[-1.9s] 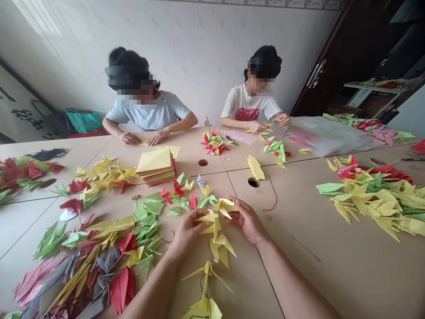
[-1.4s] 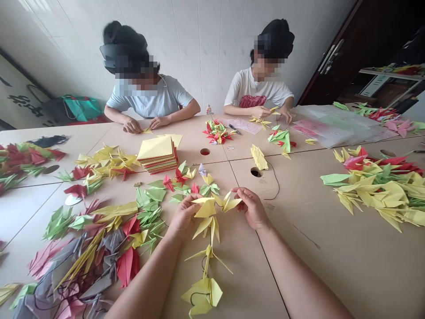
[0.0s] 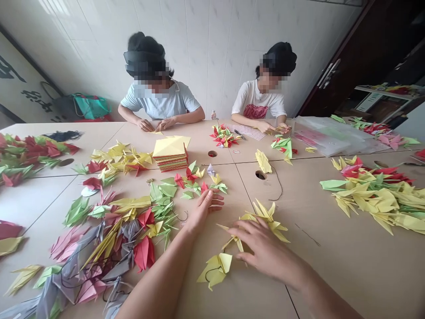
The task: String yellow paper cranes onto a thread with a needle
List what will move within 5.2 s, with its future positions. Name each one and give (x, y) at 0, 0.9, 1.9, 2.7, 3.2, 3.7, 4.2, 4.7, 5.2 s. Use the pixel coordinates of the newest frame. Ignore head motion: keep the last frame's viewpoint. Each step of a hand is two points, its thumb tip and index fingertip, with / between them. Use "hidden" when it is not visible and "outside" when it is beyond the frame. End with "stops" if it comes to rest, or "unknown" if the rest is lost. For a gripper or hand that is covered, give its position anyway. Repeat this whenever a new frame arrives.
string of yellow paper cranes: (238, 243) (227, 267) (241, 259) (240, 242) (240, 242) (240, 243) (240, 247) (234, 240) (234, 242)
left hand: (212, 191)/(220, 191) (213, 190)/(219, 190) (211, 189)/(217, 189) (221, 199)/(224, 192) (225, 199)/(228, 197) (222, 198)/(227, 196) (222, 197)/(226, 197) (220, 195)/(226, 196) (219, 194)/(224, 195)
right hand: (237, 249)/(228, 233) outside/(235, 292) (236, 235)/(232, 235) (236, 200)/(234, 204) (235, 203)/(229, 201) (232, 207)/(226, 200) (227, 214)/(230, 219) (253, 197)/(250, 204) (228, 226)/(227, 203)

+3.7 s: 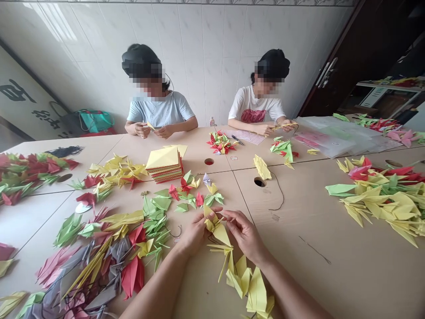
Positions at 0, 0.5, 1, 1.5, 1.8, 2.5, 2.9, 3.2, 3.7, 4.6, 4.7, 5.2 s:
string of yellow paper cranes: (236, 264) (236, 269) (229, 260) (229, 263) (232, 263) (238, 261) (242, 255) (236, 248) (234, 250) stops
left hand: (216, 212)/(222, 208) (216, 211)/(222, 210) (214, 209)/(221, 209) (213, 208)/(220, 207) (216, 211)/(224, 219) (225, 223)/(226, 223) (227, 229)/(227, 228) (219, 216)/(218, 218) (218, 217)/(221, 215) (216, 214)/(218, 210) (218, 214)/(220, 211) (225, 225)/(222, 213)
right hand: (227, 222)/(220, 214) (221, 230)/(225, 235) (248, 211)/(246, 218) (222, 245)/(221, 218) (222, 229)/(220, 227) (240, 207)/(238, 211) (244, 204)/(242, 205) (241, 206)/(240, 207) (241, 209)/(239, 208) (229, 222)/(226, 225) (228, 222)/(225, 225) (233, 213)/(231, 217)

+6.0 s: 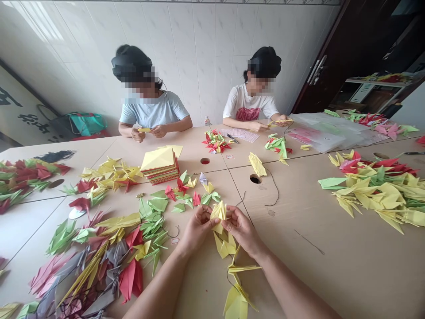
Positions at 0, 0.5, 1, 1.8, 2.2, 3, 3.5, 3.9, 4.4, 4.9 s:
string of yellow paper cranes: (228, 248) (230, 243) (227, 235) (223, 231) (222, 228) (223, 229) (223, 228) (221, 229) (218, 231) (212, 229)
left hand: (219, 216)/(217, 216) (230, 239)/(227, 223) (222, 221)/(221, 220) (217, 216)/(215, 216) (205, 209)/(204, 198) (217, 221)/(213, 216) (213, 217)/(211, 216) (219, 223)/(216, 214) (214, 218)/(212, 219) (203, 207)/(208, 206)
right hand: (222, 222)/(222, 212) (236, 203)/(232, 208) (239, 207)/(235, 206) (230, 215)/(227, 209) (230, 211)/(227, 207) (230, 212)/(226, 208) (230, 213)/(224, 210) (225, 220)/(224, 218) (226, 217)/(224, 205) (240, 204)/(238, 208)

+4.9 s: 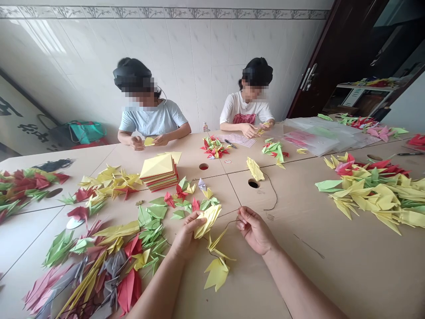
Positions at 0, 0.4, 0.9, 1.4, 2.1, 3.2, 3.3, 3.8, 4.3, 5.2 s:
string of yellow paper cranes: (212, 236) (212, 235) (215, 240) (215, 241) (212, 241) (214, 240) (214, 239) (216, 239) (216, 241) (225, 234)
left hand: (203, 213)/(207, 212) (204, 214)/(208, 214) (210, 220)/(213, 223) (213, 222)/(214, 220) (207, 217)/(210, 218) (211, 219)/(213, 219) (212, 220)/(214, 219) (211, 218)/(213, 215) (216, 221)/(215, 215) (219, 243)/(219, 226)
right hand: (239, 209)/(237, 213) (248, 204)/(246, 209) (229, 221)/(225, 208) (223, 227)/(223, 219) (230, 218)/(227, 213) (229, 218)/(226, 213) (226, 220)/(225, 216) (228, 217)/(231, 224) (220, 227)/(220, 220) (233, 210)/(231, 212)

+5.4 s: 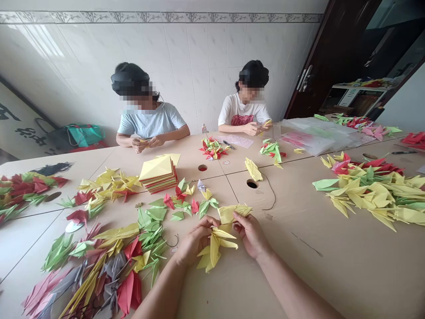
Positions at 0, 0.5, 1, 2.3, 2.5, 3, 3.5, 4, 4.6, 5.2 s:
string of yellow paper cranes: (222, 234) (220, 230) (220, 226) (214, 235) (216, 235) (214, 239) (219, 233) (215, 241) (212, 251) (208, 251)
left hand: (214, 228)/(216, 227) (209, 221)/(209, 222) (210, 222)/(209, 220) (211, 225)/(217, 226) (213, 227)/(218, 230) (216, 226)/(222, 231) (210, 218)/(224, 222) (224, 236)/(225, 220) (223, 239)/(226, 223) (218, 231)/(221, 237)
right hand: (233, 211)/(230, 212) (236, 209)/(233, 208) (238, 208)/(235, 207) (227, 223)/(223, 222) (228, 222)/(225, 221) (223, 228)/(218, 222) (226, 218)/(223, 219) (219, 229)/(219, 232) (216, 235)/(217, 236) (236, 210)/(236, 223)

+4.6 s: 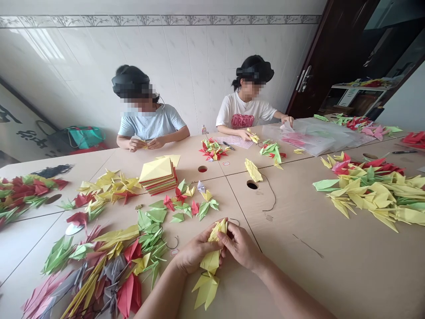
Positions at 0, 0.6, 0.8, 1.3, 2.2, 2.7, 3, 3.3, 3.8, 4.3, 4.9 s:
string of yellow paper cranes: (212, 253) (208, 253) (209, 257) (210, 260) (211, 261) (211, 256) (207, 243) (206, 243) (205, 242) (208, 247) (209, 250)
left hand: (223, 241)/(226, 225) (218, 232)/(222, 238) (221, 239)/(226, 243) (224, 242)/(227, 248) (219, 232)/(224, 246) (217, 226)/(223, 235) (203, 212)/(213, 217) (201, 212)/(210, 217) (198, 211)/(211, 219) (206, 216)/(216, 217) (208, 219)/(214, 213)
right hand: (216, 236)/(217, 238) (236, 212)/(236, 225) (238, 211)/(237, 222) (240, 210)/(240, 220) (243, 208)/(242, 218) (241, 207)/(235, 209) (216, 237)/(220, 231) (212, 249)/(216, 250) (211, 249)/(215, 250) (215, 240)/(215, 242) (224, 244)/(216, 253)

